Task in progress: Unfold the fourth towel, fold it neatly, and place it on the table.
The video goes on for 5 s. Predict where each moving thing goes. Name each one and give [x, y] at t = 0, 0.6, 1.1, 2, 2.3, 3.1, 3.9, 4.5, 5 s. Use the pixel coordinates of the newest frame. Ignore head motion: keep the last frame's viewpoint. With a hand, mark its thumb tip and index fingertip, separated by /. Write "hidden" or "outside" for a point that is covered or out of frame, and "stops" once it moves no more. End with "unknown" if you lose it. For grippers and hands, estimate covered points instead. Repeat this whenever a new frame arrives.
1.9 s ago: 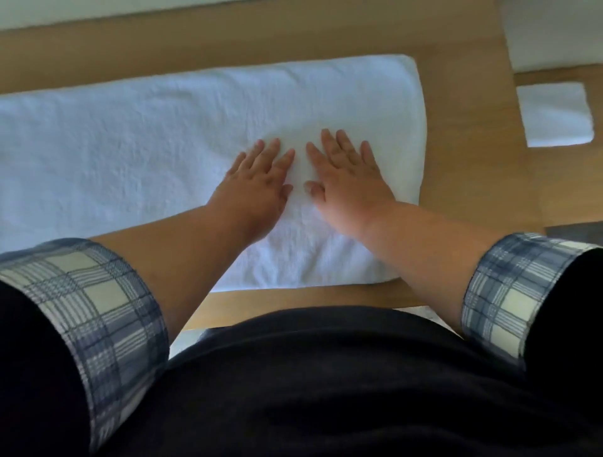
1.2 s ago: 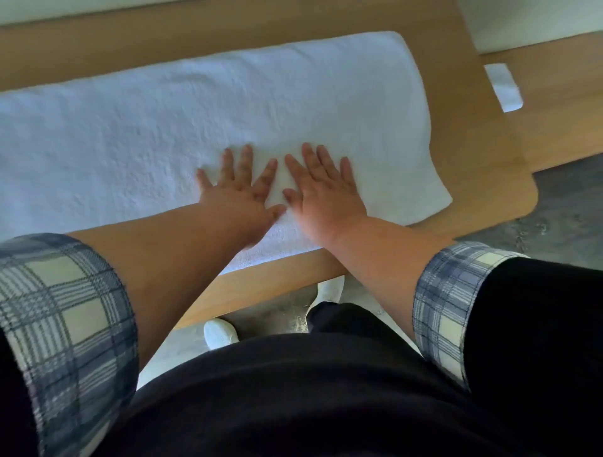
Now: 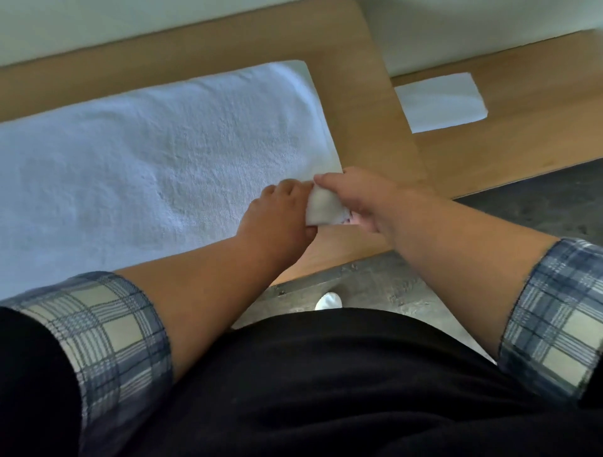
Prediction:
large white towel: [151, 179] [125, 185] [133, 188] [136, 190] [128, 188] [139, 180] [139, 180] [139, 180] [116, 188]
left hand: [314, 219]/[310, 179] [193, 170]/[186, 156] [308, 237]/[307, 197] [284, 193]/[266, 157] [231, 175]/[211, 180] [236, 187]/[227, 157] [254, 215]/[234, 182] [252, 210]/[230, 172] [318, 237]/[296, 172]
right hand: [314, 176]/[319, 186] [267, 143]/[259, 137] [312, 157]/[328, 148] [340, 182]/[340, 172] [328, 190]/[317, 194] [288, 166]/[271, 145] [190, 137]/[195, 105] [313, 142]/[333, 113] [297, 165]/[306, 179]

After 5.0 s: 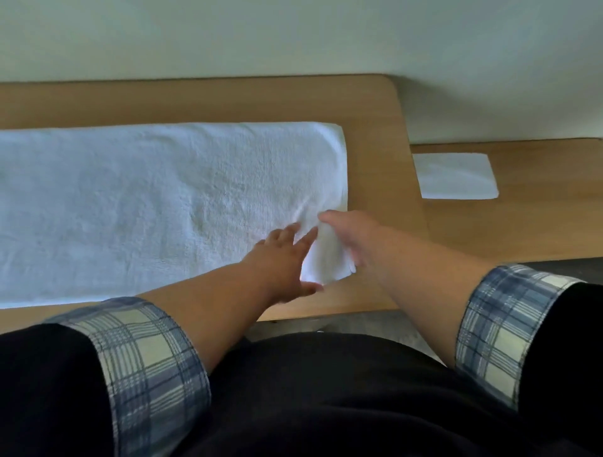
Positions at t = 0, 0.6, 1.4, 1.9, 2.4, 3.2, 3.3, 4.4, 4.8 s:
large white towel: [155, 207] [130, 199] [17, 212] outside [25, 220] [97, 235] [99, 242] [130, 238] [81, 233]
left hand: [320, 285]/[313, 222] [265, 216]/[284, 180] [17, 260]/[7, 265] outside outside [33, 243]/[38, 216] [21, 227]/[18, 202] outside [2, 290]/[0, 304]
right hand: [315, 217]/[320, 229] [302, 166]/[301, 173] [92, 48]/[117, 64] outside outside [117, 221]/[144, 196] [121, 213]/[145, 199] [112, 156]/[109, 135] [22, 245]/[18, 229]

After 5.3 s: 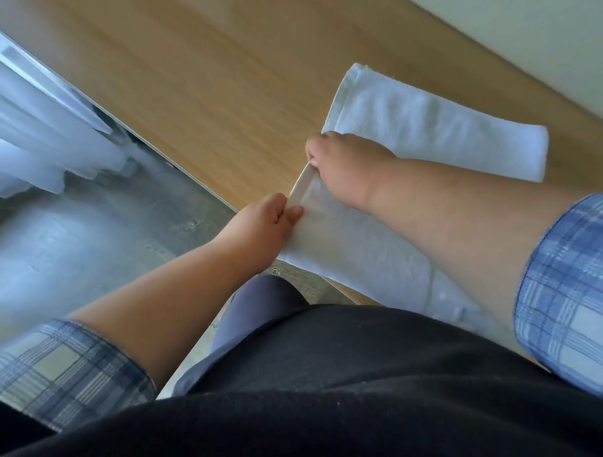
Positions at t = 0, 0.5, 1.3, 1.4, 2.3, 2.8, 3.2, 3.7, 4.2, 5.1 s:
large white towel: [415, 198] [412, 188] [406, 176] stops
left hand: [297, 204]/[278, 224] [285, 155]/[272, 159] [295, 178]/[329, 141] [337, 181]/[371, 152] [406, 178]/[424, 161] [401, 189]/[420, 164] [395, 190]/[415, 168] [396, 190]/[417, 167] [402, 188]/[424, 162] [304, 233]/[347, 205]
right hand: [326, 159]/[321, 163] [293, 205]/[313, 162] [322, 259]/[344, 195] [329, 240]/[355, 191] [385, 221]/[405, 194] [451, 161]/[484, 148] [488, 165]/[536, 173] [488, 164]/[536, 172] [434, 175]/[470, 160] [380, 304]/[424, 258]

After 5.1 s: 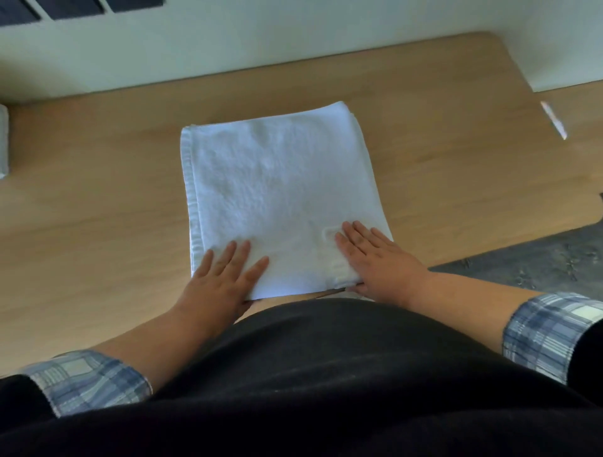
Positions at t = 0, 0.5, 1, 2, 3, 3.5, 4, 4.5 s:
large white towel: [281, 203] [280, 189] [279, 191] [280, 178] [277, 171] stops
left hand: [258, 294]/[263, 251] [205, 263]/[245, 227] [187, 197]/[183, 182] [188, 137]/[171, 121] [289, 166]/[282, 126] [286, 162]/[280, 123] [262, 167]/[245, 128] [244, 166]/[211, 133]
right hand: [344, 280]/[337, 229] [357, 246]/[358, 234] [373, 164]/[395, 126] [346, 128]/[351, 122] [283, 156]/[287, 126] [285, 156]/[290, 127] [283, 151]/[290, 126] [317, 153]/[324, 127]

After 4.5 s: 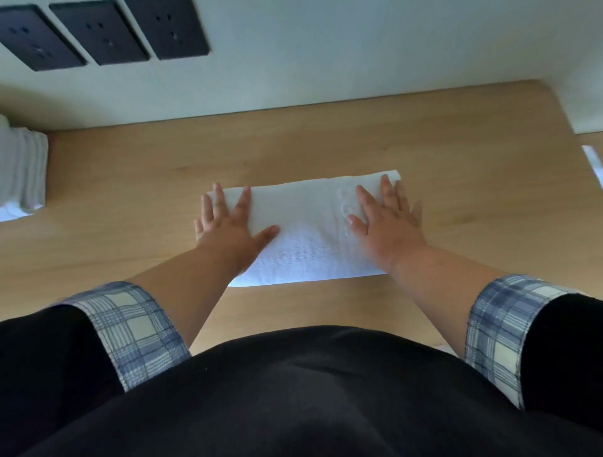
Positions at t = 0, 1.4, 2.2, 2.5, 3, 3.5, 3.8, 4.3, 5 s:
large white towel: [306, 229] [318, 250] outside outside outside outside outside outside outside
left hand: [276, 227]/[245, 186] [227, 259]/[205, 242] outside outside outside outside outside outside outside
right hand: [351, 216]/[360, 186] [387, 210]/[378, 189] outside/[3, 318] outside outside outside outside outside outside

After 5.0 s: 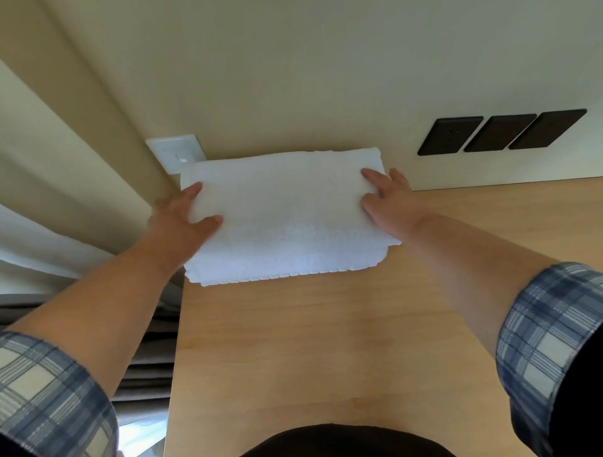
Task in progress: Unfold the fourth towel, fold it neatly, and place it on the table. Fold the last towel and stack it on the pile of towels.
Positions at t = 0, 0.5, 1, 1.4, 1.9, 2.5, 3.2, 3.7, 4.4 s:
large white towel: [287, 207] [289, 220] stops
left hand: [219, 218]/[201, 184] [258, 201]/[231, 170] [533, 250]/[516, 195] outside outside outside outside outside outside
right hand: [368, 194]/[362, 168] [354, 195]/[376, 171] outside outside outside outside outside outside outside

